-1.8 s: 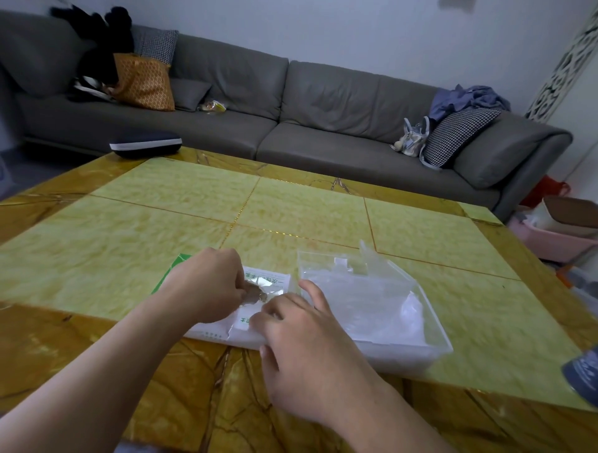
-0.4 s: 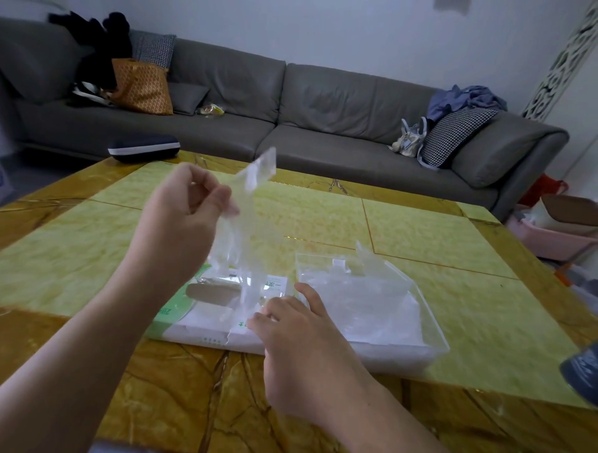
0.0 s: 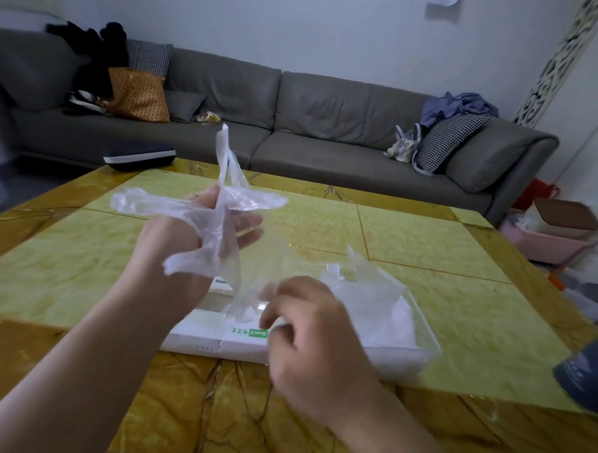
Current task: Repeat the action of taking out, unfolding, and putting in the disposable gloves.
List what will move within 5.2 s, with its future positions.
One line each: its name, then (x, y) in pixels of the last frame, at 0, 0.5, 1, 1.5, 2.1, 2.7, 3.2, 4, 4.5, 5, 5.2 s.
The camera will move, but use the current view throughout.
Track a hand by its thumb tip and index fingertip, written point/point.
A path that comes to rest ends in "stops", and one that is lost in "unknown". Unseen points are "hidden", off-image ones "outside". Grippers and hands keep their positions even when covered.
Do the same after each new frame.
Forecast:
clear disposable plastic glove: (260, 252) (317, 267) (385, 268) (390, 310) (392, 307) (380, 318) (387, 315) (382, 321) (382, 323) (370, 317) (370, 317)
right hand: (281, 328)/(261, 323) (366, 249)/(376, 238) (427, 241)/(421, 247) (405, 279)/(395, 292) (424, 305)/(415, 304) (371, 323)/(357, 315) (353, 328)/(347, 330) (370, 332)/(349, 311) (382, 332)/(358, 311) (411, 309)/(382, 284) (402, 287)/(383, 265)

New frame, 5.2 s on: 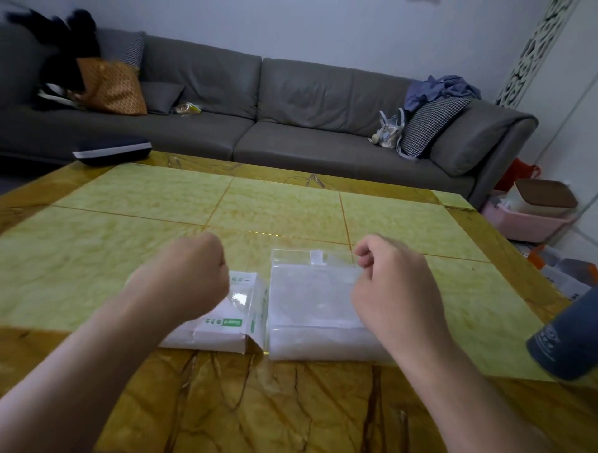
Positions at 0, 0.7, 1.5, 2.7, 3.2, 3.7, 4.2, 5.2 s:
clear disposable plastic glove: hidden (184, 298) (184, 246) (322, 245) (379, 283) (366, 286) (372, 296) (382, 324)
left hand: (220, 266)/(219, 281) (198, 281)/(203, 285) (197, 213)/(194, 197) (260, 218)/(262, 206) (354, 267)/(373, 249) (321, 303)/(348, 284) (342, 296)/(344, 271) (342, 299)/(352, 307)
right hand: (374, 269)/(354, 248) (244, 344)/(218, 325) (245, 352)/(215, 329) (378, 228)/(377, 227) (379, 264)/(377, 275) (386, 259)/(378, 267) (387, 272)/(385, 281) (360, 319)/(360, 319)

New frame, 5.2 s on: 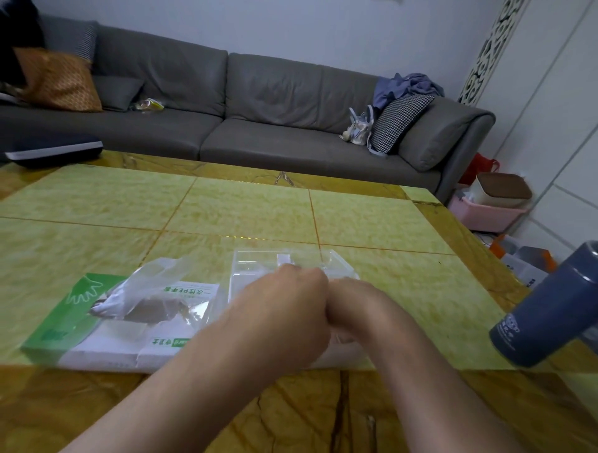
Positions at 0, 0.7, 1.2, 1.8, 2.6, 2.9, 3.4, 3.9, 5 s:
clear disposable plastic glove: (335, 338) (307, 309) (305, 315) (244, 310) (244, 310) (244, 310) hidden hidden hidden
clear disposable plastic glove: (142, 284) (142, 284) (142, 284) (142, 284) (155, 257) (171, 251) (151, 196) (226, 252) (350, 298)
left hand: (304, 306)/(315, 313) (281, 310)/(271, 299) (272, 314)/(276, 316) (208, 249)/(222, 238) (139, 228)/(149, 240) (130, 218)/(150, 229) (87, 168)/(115, 165) (182, 217)/(189, 211) (348, 259)/(364, 253)
right hand: (326, 324)/(325, 324) (305, 331)/(307, 304) (312, 325)/(312, 295) (330, 300)/(324, 305) (184, 367)/(154, 337) (167, 372)/(159, 346) (208, 329)/(184, 322) (278, 248)/(267, 244) (355, 258)/(342, 257)

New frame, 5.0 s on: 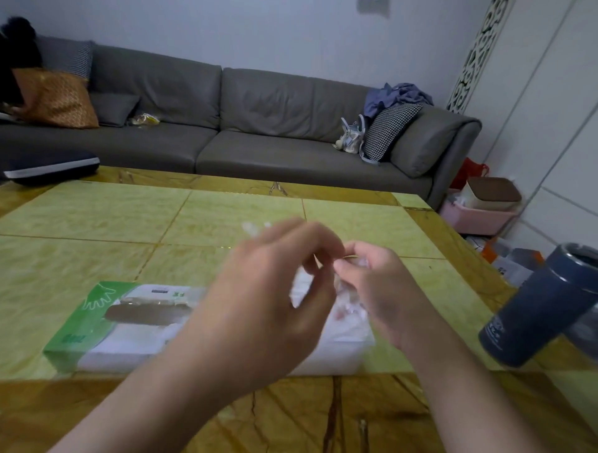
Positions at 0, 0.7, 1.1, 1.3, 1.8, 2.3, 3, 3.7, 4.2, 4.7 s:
clear disposable plastic glove: (336, 304) (317, 313) (298, 318) (296, 312) (300, 309) (299, 317) (299, 322) (294, 308) (294, 308) hidden
clear disposable plastic glove: hidden hidden hidden hidden hidden hidden hidden hidden (162, 312) (171, 249)
left hand: (329, 267)/(344, 262) (324, 327)/(302, 295) (304, 330)/(301, 310) (287, 330)/(297, 294) (281, 326)/(294, 316) (272, 309)/(264, 303) (269, 315)/(271, 314) (160, 328)/(185, 331) (140, 295)/(151, 301) (134, 223)/(140, 217)
right hand: (342, 265)/(330, 265) (351, 286)/(353, 274) (298, 300)/(308, 304) (303, 317)/(309, 288) (291, 323)/(287, 328) (305, 330)/(286, 306) (317, 323)/(285, 290) (181, 382)/(171, 345) (191, 379)/(167, 351) (190, 377)/(164, 343)

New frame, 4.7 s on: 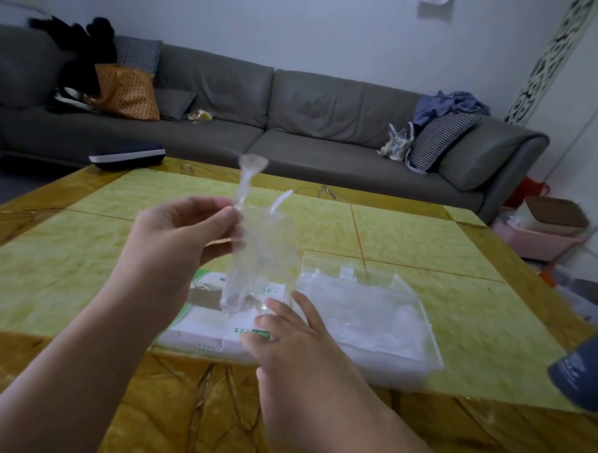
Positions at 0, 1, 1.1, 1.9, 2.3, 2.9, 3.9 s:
clear disposable plastic glove: (260, 243) (331, 271) (336, 273) (384, 307) (377, 319) (378, 308) (362, 308)
left hand: (231, 216)/(235, 210) (267, 216)/(296, 265) (287, 214)/(319, 273) (363, 291)/(381, 280) (359, 313)/(363, 295) (389, 319)/(381, 291) (353, 309)/(361, 273)
right hand: (265, 367)/(239, 331) (382, 253)/(379, 262) (387, 253)/(383, 263) (403, 276)/(398, 293) (396, 292)/(405, 306) (414, 287)/(421, 304) (367, 315)/(354, 286)

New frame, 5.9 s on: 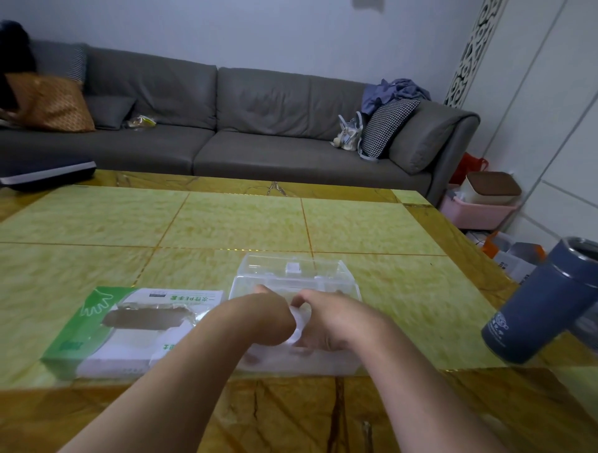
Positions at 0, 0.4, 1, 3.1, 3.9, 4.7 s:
clear disposable plastic glove: (297, 322) (291, 310) (281, 305) hidden hidden hidden
clear disposable plastic glove: hidden hidden hidden (232, 281) (297, 298) (311, 309)
right hand: (290, 349)/(289, 305) (329, 315)/(311, 306) (170, 385)/(166, 357) (287, 249)/(285, 271) (348, 264)/(333, 272) (358, 293)/(356, 296)

